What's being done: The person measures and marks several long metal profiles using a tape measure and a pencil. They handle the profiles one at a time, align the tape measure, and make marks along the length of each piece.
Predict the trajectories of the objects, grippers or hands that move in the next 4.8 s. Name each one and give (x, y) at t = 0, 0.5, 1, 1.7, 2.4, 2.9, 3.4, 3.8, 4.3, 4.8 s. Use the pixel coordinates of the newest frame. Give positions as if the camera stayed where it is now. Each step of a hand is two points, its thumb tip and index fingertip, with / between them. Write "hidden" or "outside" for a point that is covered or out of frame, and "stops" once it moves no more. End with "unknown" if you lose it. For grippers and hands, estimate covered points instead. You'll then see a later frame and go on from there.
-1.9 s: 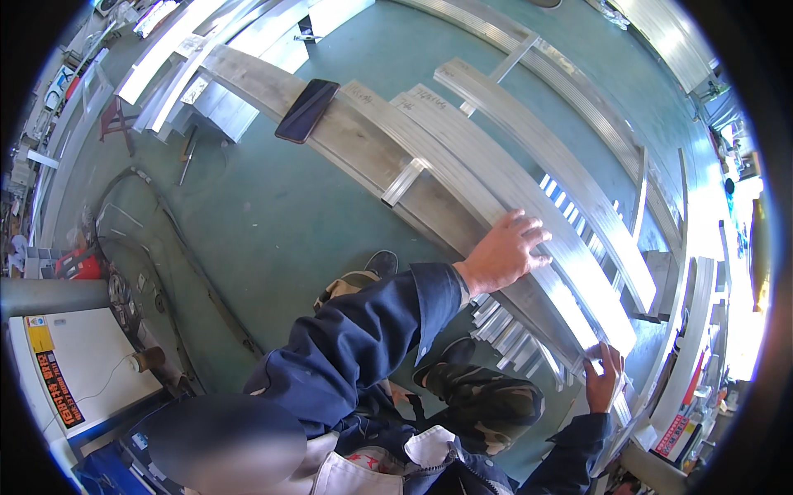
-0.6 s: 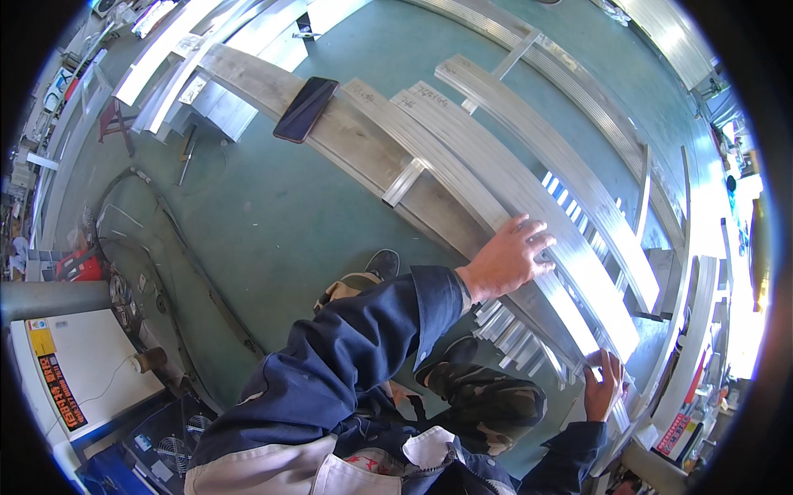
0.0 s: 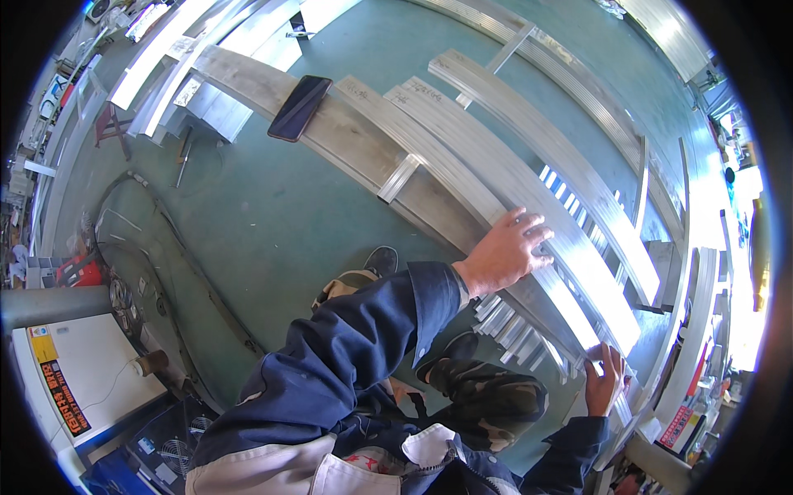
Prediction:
left hand: (536, 263)/(550, 259) (534, 263)/(551, 259) (535, 262)/(552, 254) (537, 259)/(552, 253) (540, 258)/(553, 253) (541, 256)/(553, 253) (538, 255)/(554, 248) stops
right hand: (590, 368)/(604, 344) (592, 365)/(607, 343) (595, 361)/(609, 338) (596, 361)/(609, 337) (596, 358)/(609, 337) (598, 352)/(609, 337) (598, 352)/(609, 336) (600, 350)/(611, 334) stops

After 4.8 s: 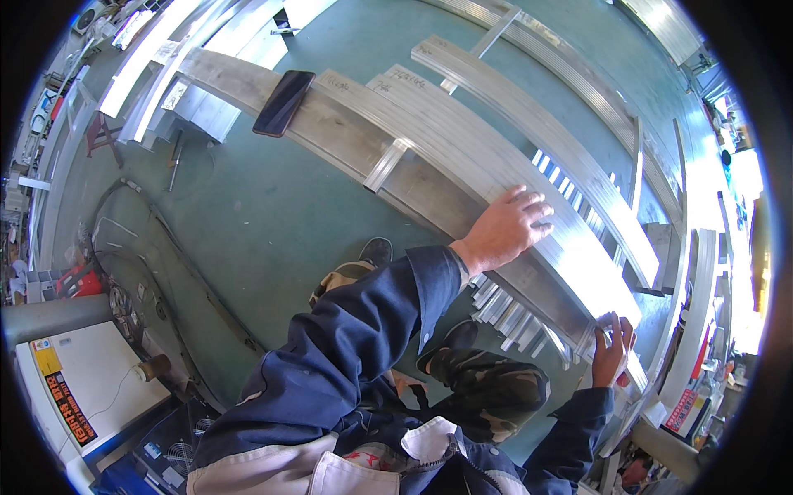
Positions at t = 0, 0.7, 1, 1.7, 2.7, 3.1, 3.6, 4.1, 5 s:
bunch of long narrow aluminium profiles: (524, 224) (536, 235) (542, 240) (551, 257) stops
red tape measure: (623, 380) (623, 380) (623, 380) (623, 380) (623, 380) (618, 371) (610, 397) (621, 394) (622, 400)
left hand: (533, 235)/(549, 227) (522, 234)/(548, 219) (526, 234)/(550, 217) (495, 224)/(531, 211) (490, 214)/(528, 206) (483, 210)/(524, 201) stops
right hand: (601, 334)/(615, 313) (600, 332)/(614, 313) (599, 336)/(613, 320) (588, 332)/(601, 325) (610, 367)/(625, 369) (612, 356)/(622, 375) (605, 389)/(609, 406) (618, 383)/(620, 401) (622, 393)/(619, 403)

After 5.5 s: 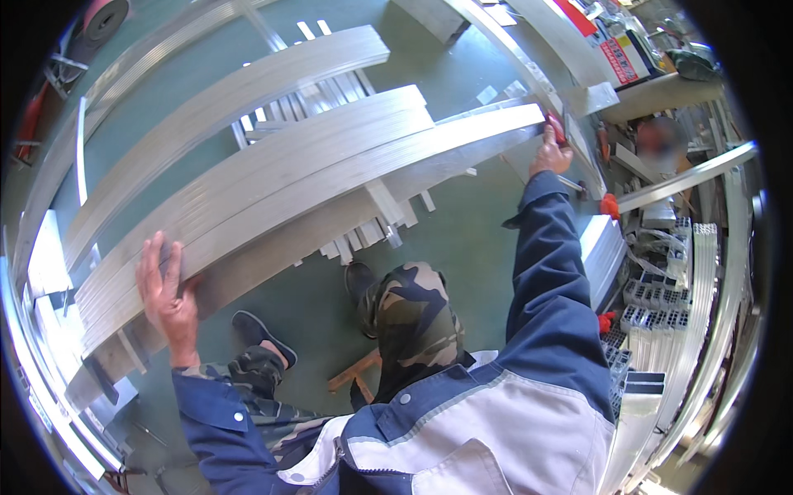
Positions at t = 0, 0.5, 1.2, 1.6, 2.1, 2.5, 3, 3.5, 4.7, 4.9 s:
bunch of long narrow aluminium profiles: (270, 208) (243, 214) (244, 198) (234, 202) (215, 222) (212, 227) (211, 227) (211, 226) (253, 188) (253, 188)
red tape measure: (556, 130) (545, 116) hidden hidden hidden hidden hidden hidden (557, 137) (557, 137)
left hand: (189, 277)/(179, 242) (202, 265)/(186, 229) (190, 255)/(147, 233) (104, 346)/(110, 347) (100, 332)/(101, 320) (99, 334)/(99, 324) (99, 335)/(99, 324) (99, 336)/(100, 324) (114, 320)/(106, 312) (172, 289)/(154, 275)
right hand: (549, 125)/(558, 131) (540, 124)/(545, 121) (308, 203)/(264, 179) (291, 212)/(257, 192) (309, 202)/(267, 176) (299, 205)/(267, 181) (296, 202)/(264, 182) (295, 203)/(265, 180) (415, 202)/(410, 167) (508, 170)/(514, 139)

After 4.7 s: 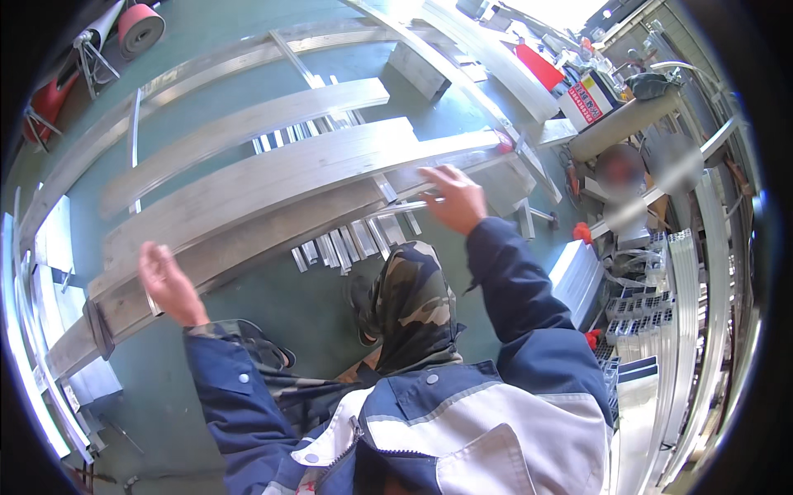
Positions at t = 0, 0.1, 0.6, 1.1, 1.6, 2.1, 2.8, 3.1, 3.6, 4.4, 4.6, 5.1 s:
bunch of long narrow aluminium profiles: (291, 189) (291, 189) (308, 203) (317, 212) (313, 210) (295, 211) (289, 200) stops
red tape measure: (504, 144) (504, 144) (509, 148) (506, 148) (505, 147) (521, 128) (461, 175) (434, 256) (434, 284) (514, 194) (511, 192) (499, 210)
left hand: (154, 254)/(145, 250) (225, 233)/(211, 221) (324, 214)/(312, 146) (312, 216)/(310, 152) (310, 216)/(309, 155) (327, 206)/(315, 150) (392, 188)/(364, 166) (410, 248)/(408, 247) (403, 289)/(400, 288) (366, 247)/(360, 243) (363, 241)/(361, 240) (375, 217)/(365, 204)
right hand: (415, 199)/(412, 174) (482, 188)/(486, 165) (512, 170)/(509, 137) (507, 172)/(499, 140) (505, 168)/(502, 139) (517, 144)/(520, 120) (470, 194)/(448, 165) (438, 267)/(412, 242) (414, 295)/(409, 288) (481, 229)/(474, 227) (482, 226)/(479, 225) (480, 224)/(478, 222)

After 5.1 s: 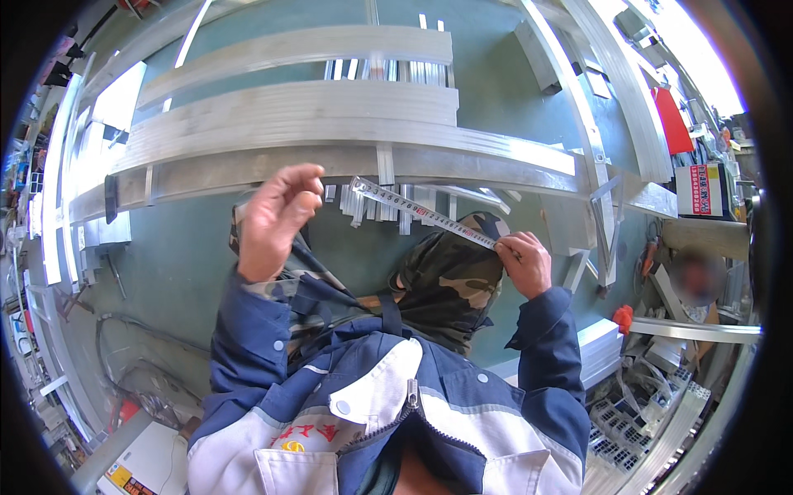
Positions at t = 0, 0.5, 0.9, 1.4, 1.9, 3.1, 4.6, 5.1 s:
red tape measure: (512, 251) (504, 245) (503, 246) (506, 245) (603, 196) (440, 233) (276, 147) (279, 148)
left hand: (309, 197)/(318, 175) outside outside outside (367, 152)/(371, 113) (433, 191)/(445, 174) (307, 118)/(292, 120) (307, 123)/(294, 122)
right hand: (499, 247)/(500, 242) (495, 241)/(496, 238) (494, 244)/(496, 243) (495, 242)/(499, 241) (590, 192)/(594, 194) (434, 197)/(431, 191) (461, 122)/(465, 120) (463, 123)/(466, 119)

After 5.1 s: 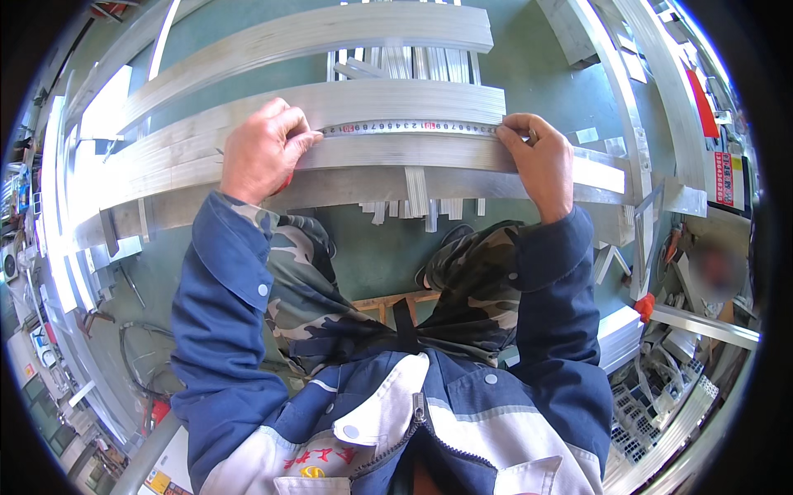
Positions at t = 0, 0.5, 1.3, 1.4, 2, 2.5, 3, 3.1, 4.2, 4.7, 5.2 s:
red tape measure: (283, 173) (283, 172) (291, 153) (292, 155) (302, 150) (292, 151) (287, 151) (286, 150) (284, 149) (287, 149) (300, 144)
left hand: (312, 136)/(296, 137) (308, 137)/(297, 137) (312, 137)/(311, 132) (314, 136)/(312, 132) (322, 135)/(317, 133) (314, 137)/(312, 132) (308, 140)/(307, 134) (307, 139)/(306, 133) (309, 137)/(307, 134) (313, 138)/(310, 133) (329, 127)/(320, 125)
right hand: (504, 128)/(507, 121) (503, 130)/(507, 122) (505, 132)/(509, 126) (506, 132)/(511, 126) (510, 133)/(514, 126) (507, 134)/(512, 128) (501, 134)/(505, 129) (501, 134)/(505, 129) (500, 131)/(502, 126) (502, 131)/(505, 128) (557, 171)/(564, 130)

